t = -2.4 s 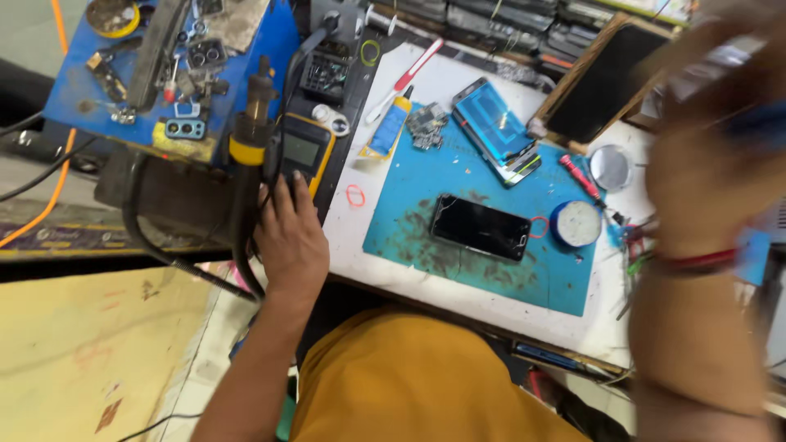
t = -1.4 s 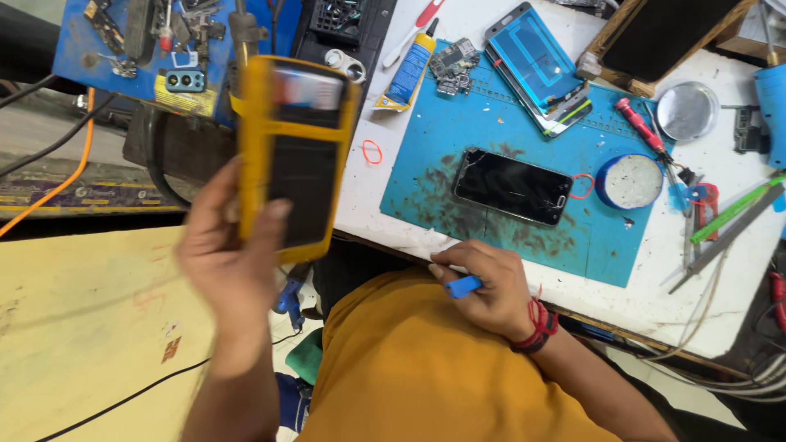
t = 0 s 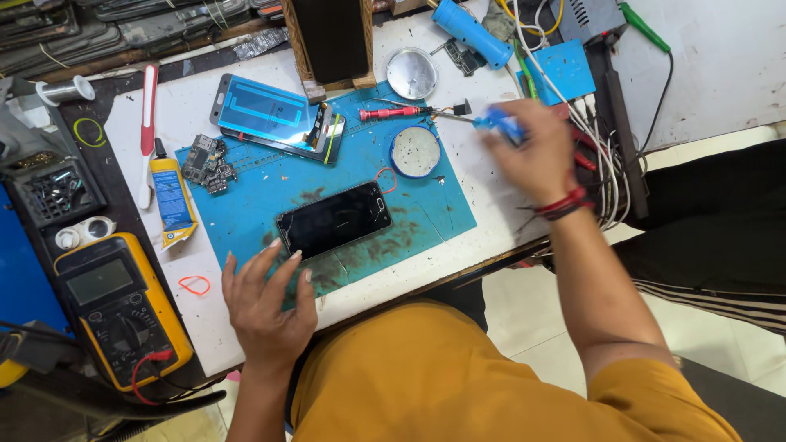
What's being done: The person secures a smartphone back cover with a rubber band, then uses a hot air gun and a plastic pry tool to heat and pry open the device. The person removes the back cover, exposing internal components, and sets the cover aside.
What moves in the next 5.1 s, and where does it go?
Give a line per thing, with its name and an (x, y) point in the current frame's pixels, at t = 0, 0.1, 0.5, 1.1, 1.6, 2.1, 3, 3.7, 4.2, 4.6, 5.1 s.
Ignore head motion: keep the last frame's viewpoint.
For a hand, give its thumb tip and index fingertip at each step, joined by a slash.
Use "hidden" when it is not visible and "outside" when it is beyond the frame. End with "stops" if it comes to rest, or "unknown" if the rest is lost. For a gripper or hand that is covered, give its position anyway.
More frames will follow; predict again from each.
blue cutter pry tool: (501, 124) (451, 146) (564, 105) (444, 189) (460, 190) (473, 184) (456, 227) (449, 203) (427, 207) (438, 171) (449, 178)
round blue paste tin: (415, 152) (415, 152) (539, 107) (473, 138) stops
smartphone body: (334, 221) (334, 221) (334, 221) (339, 221) (347, 216) (351, 227) (353, 226) (351, 230) (350, 230) stops
black phone screen panel with blue backing: (334, 221) (334, 221) (334, 221) (339, 221) (350, 215) (354, 226) (360, 223) (358, 226) (357, 226) (357, 227) (358, 233)
left hand: (304, 273)/(297, 258) (307, 268)/(298, 253) (314, 267)/(299, 247) (354, 254)/(314, 200) (366, 242)/(344, 186) (369, 247)/(346, 202) (376, 242)/(349, 236) (374, 251)/(346, 239) (375, 251)/(348, 232) (377, 252)/(349, 232) (380, 255)/(352, 221)
right hand: (484, 134)/(496, 107) (429, 182)/(450, 119) (518, 125)/(568, 83) (455, 147)/(425, 170) (433, 181)/(422, 171) (445, 167)/(426, 160) (411, 212)/(409, 193) (403, 197)/(397, 184) (384, 195)/(385, 185) (395, 181)/(392, 181) (410, 188)/(401, 185)

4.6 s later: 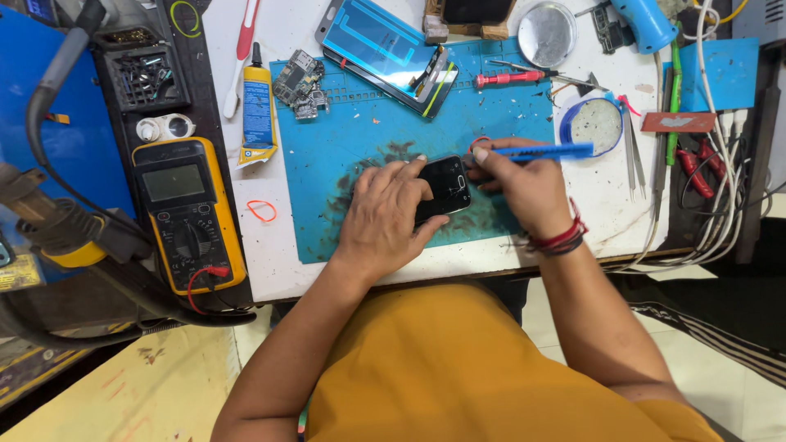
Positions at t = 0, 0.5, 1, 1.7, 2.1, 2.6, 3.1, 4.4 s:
blue cutter pry tool: (534, 152) (548, 163) (537, 184) (518, 225) (535, 178) (530, 184) (528, 185) (516, 161)
black phone screen panel with blue backing: (432, 190) (435, 198) (430, 191) (419, 195) (421, 191) (413, 196) (412, 193) (418, 188)
left hand: (444, 222)/(423, 194) (448, 226)/(434, 183) (441, 222)/(426, 162) (428, 222)/(409, 167) (429, 223)/(409, 166) (421, 227)/(397, 181) (421, 222)/(394, 186) (424, 219)/(400, 184)
right hand: (483, 151)/(477, 150) (501, 163)/(490, 157) (493, 173)/(486, 159) (481, 200)/(481, 186) (493, 181)/(483, 176) (498, 183)/(481, 180) (495, 181)/(479, 178) (476, 179)/(475, 184)

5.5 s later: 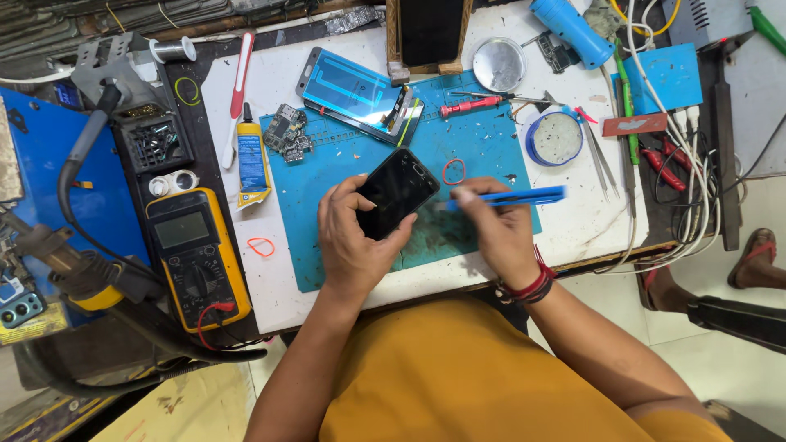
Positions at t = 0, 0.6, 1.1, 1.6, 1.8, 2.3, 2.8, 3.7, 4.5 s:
blue cutter pry tool: (506, 199) (419, 224) (487, 164) (403, 202) (396, 205) (443, 172) (522, 193) (513, 207) (520, 166)
smartphone body: (393, 195) (387, 199) (379, 204) (380, 209) (377, 208) (379, 210) (400, 209) (402, 208) (398, 182)
black phone screen panel with blue backing: (393, 195) (387, 199) (379, 204) (380, 209) (377, 208) (379, 210) (400, 209) (402, 208) (398, 182)
left hand: (411, 217)/(367, 204) (407, 221)/(369, 212) (399, 222)/(360, 217) (398, 225)/(363, 219) (395, 224)/(361, 220) (401, 226)/(365, 216) (415, 230)/(379, 214) (417, 233)/(378, 216) (422, 201)/(369, 182)
right hand: (467, 195)/(458, 187) (427, 197)/(433, 185) (441, 177)/(449, 172) (416, 198)/(422, 188) (417, 196)/(423, 191) (470, 182)/(464, 154) (493, 180)/(476, 183) (479, 202)/(470, 199) (482, 165)/(466, 163)

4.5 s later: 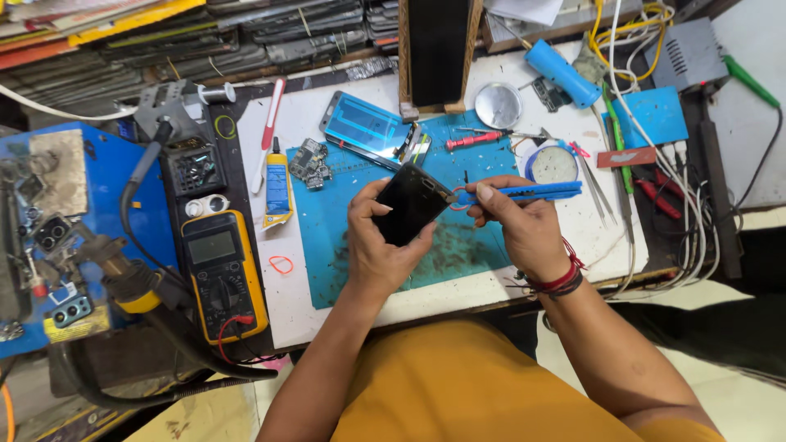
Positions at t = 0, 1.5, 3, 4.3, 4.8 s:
blue cutter pry tool: (522, 193) (487, 270) (495, 222) (495, 217) (494, 229)
smartphone body: (409, 206) (403, 222) (401, 222) (400, 246) (395, 252)
black phone screen panel with blue backing: (409, 206) (403, 222) (402, 224) (399, 251) (394, 257)
left hand: (431, 224)/(383, 206) (430, 229)/(411, 212) (423, 227)/(395, 223) (425, 243)/(392, 247) (422, 246)/(378, 243)
right hand: (486, 191)/(472, 190) (445, 260)/(448, 241) (448, 225)/(448, 208) (455, 230)/(449, 227) (451, 240)/(446, 234)

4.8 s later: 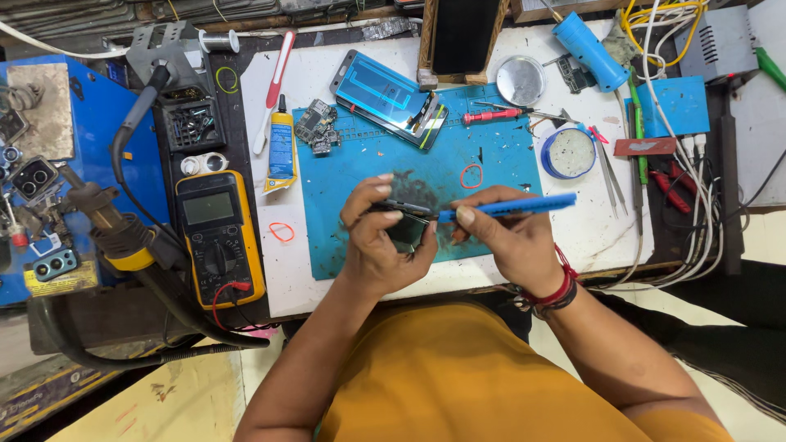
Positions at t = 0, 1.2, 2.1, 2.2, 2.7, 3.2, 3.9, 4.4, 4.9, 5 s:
blue cutter pry tool: (508, 207) (527, 249) (512, 256) (510, 264) (530, 245) (529, 262) (539, 205) (438, 263) (400, 259) (400, 255)
smartphone body: (405, 223) (405, 233) (423, 231) (422, 231) (424, 241) (427, 244) (430, 205) stops
black phone screen panel with blue backing: (404, 230) (399, 238) (427, 234) (426, 235) (432, 245) (440, 256) (413, 220) (390, 215) stops
left hand: (431, 220)/(390, 213) (433, 251)/(390, 190) (454, 253)/(427, 192) (452, 256)/(428, 194) (459, 259)/(435, 197) (469, 260)/(447, 213) (457, 253)/(423, 183) (425, 272)/(397, 177) (405, 277)/(388, 173) (404, 278)/(388, 175)
right hand: (464, 216)/(457, 210) (484, 235)/(486, 224) (460, 250)/(468, 232) (460, 255)/(466, 238) (475, 236)/(483, 225) (475, 253)/(482, 240) (506, 204)/(500, 199) (442, 266)/(433, 249) (397, 264)/(404, 237) (398, 259)/(407, 232)

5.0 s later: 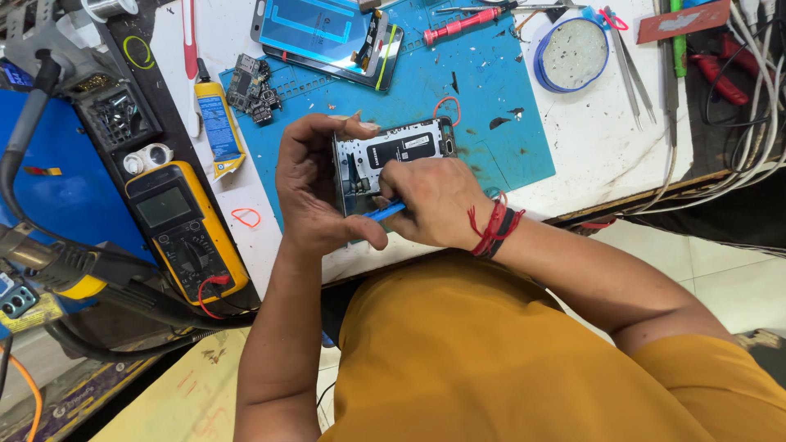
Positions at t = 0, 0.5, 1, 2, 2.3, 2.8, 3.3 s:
blue cutter pry tool: (384, 212) (373, 216) (362, 206) (553, 136) (561, 131) (448, 107) (469, 100)
smartphone body: (399, 153) (399, 153) (399, 153) (399, 153) (399, 153) (382, 161) (384, 163)
black phone screen panel with blue backing: (345, 179) (343, 185) (335, 184) (246, 154) stops
left hand: (375, 249)/(338, 129) (365, 257)/(334, 132) (351, 255)/(319, 133) (226, 57)/(224, 45) (334, 144)/(302, 109) (401, 189)/(357, 121) (402, 189)/(362, 119)
right hand: (383, 217)/(388, 186) (377, 213)/(367, 184) (378, 208)/(369, 179) (536, 141)/(529, 135) (539, 136)/(527, 125) (435, 117)/(447, 102) (465, 111)/(471, 96)

